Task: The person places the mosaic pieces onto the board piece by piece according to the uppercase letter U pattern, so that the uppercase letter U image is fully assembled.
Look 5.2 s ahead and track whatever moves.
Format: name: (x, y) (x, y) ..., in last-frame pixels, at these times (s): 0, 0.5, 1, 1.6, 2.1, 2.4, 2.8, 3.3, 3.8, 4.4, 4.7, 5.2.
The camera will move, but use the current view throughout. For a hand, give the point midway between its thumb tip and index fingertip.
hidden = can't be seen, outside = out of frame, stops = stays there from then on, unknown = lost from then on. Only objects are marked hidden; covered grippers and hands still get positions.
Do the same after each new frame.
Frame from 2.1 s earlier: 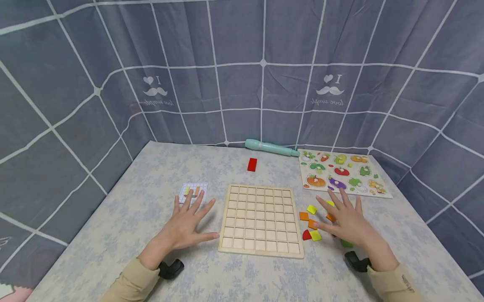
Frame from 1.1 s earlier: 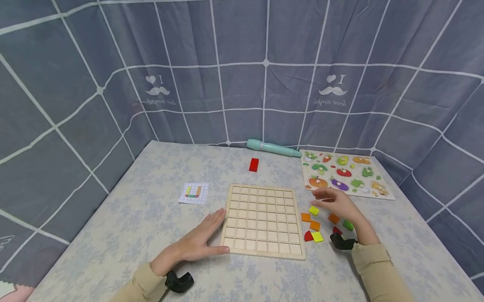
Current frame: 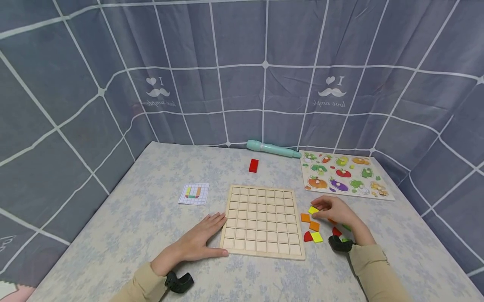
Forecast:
yellow square tile: (314, 211) (314, 210) (291, 191) (248, 190) (244, 196) stops
right hand: (309, 210) (309, 210) (288, 191) (244, 190) (239, 196) (239, 197) (241, 194) (283, 182) (314, 185) (321, 191) (324, 194) (325, 198)

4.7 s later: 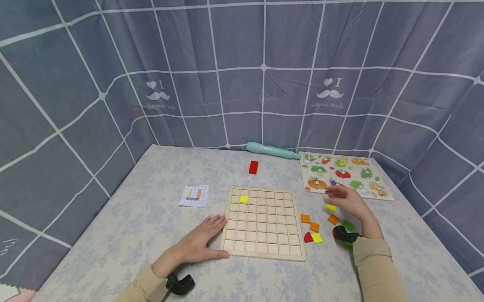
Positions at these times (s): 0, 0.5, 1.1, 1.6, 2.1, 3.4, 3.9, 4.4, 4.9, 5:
yellow square tile: (331, 207) (331, 207) (331, 206) (330, 204) (318, 192) (243, 203) (243, 206) stops
right hand: (323, 195) (325, 199) (326, 203) (324, 203) (312, 191) (237, 204) (236, 206) (250, 196) (287, 189) (293, 190)

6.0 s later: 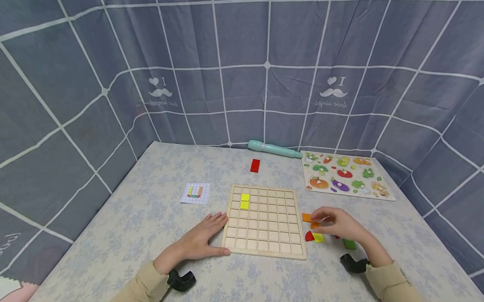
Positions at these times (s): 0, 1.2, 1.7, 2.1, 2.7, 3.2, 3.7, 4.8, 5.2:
yellow square tile: (318, 237) (317, 236) (317, 235) (313, 223) (274, 203) (246, 207) (244, 210) stops
right hand: (310, 225) (312, 236) (312, 236) (307, 225) (267, 205) (240, 209) (237, 213) (254, 202) (285, 198)

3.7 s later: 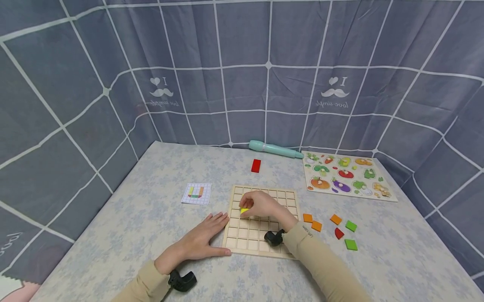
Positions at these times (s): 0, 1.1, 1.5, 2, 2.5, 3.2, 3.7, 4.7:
red quarter-circle tile: (310, 237) (310, 237) (310, 237) (310, 237) (310, 237) (309, 237) (309, 237) (301, 228)
right hand: (238, 213) (255, 202) (286, 199) (303, 216) (306, 228) (306, 234) (307, 237) (299, 228)

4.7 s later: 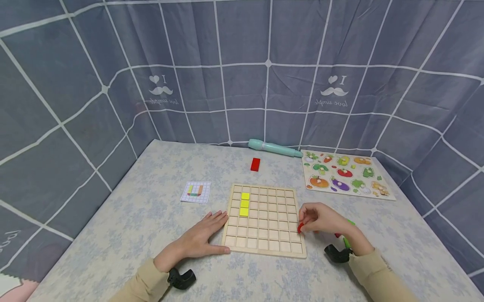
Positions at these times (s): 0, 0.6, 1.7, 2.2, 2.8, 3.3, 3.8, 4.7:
red quarter-circle tile: (300, 226) (253, 217) (243, 221) stops
right hand: (298, 227) (251, 215) (240, 217) (254, 214) (289, 209) (317, 213) (335, 216) (344, 220)

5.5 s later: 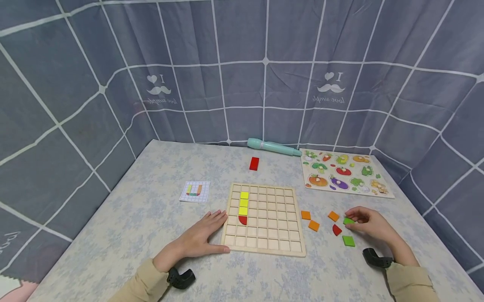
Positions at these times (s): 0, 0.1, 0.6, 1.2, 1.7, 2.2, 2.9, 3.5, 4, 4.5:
green square tile: (349, 221) (349, 221) (338, 219) (315, 214) (283, 208) (259, 213) (252, 220) stops
right hand: (343, 221) (343, 221) (333, 218) (310, 214) (278, 209) (253, 215) (245, 221) (246, 223) (262, 214) (296, 207)

